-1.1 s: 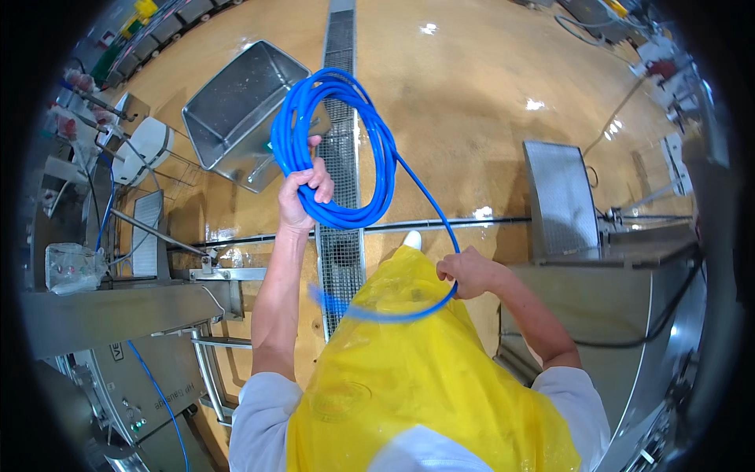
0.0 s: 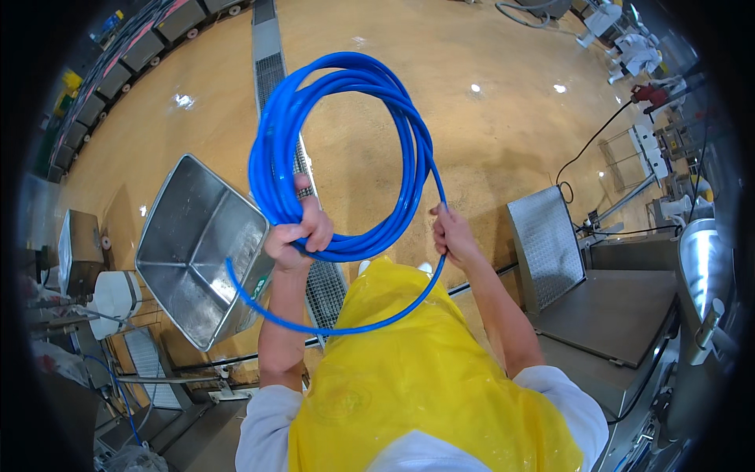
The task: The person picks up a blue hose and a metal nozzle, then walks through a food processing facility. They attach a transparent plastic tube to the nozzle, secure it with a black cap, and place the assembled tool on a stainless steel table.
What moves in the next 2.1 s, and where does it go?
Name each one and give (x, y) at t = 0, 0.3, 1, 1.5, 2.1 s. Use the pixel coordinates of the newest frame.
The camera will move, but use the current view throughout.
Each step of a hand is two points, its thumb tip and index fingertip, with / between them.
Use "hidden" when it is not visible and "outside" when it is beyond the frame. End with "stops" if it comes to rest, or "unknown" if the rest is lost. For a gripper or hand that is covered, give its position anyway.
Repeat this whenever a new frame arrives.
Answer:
coiled blue hose: (340, 159) (393, 159) (497, 163) (528, 167) (550, 154)
left hand: (294, 229)/(307, 177) (366, 206)/(388, 175) (467, 156)/(471, 125) (471, 134)/(483, 126) (420, 103)/(417, 74)
right hand: (433, 206)/(430, 212) (448, 158)/(456, 151) (560, 165)/(530, 192) (583, 176)/(567, 165) (628, 205)/(597, 150)

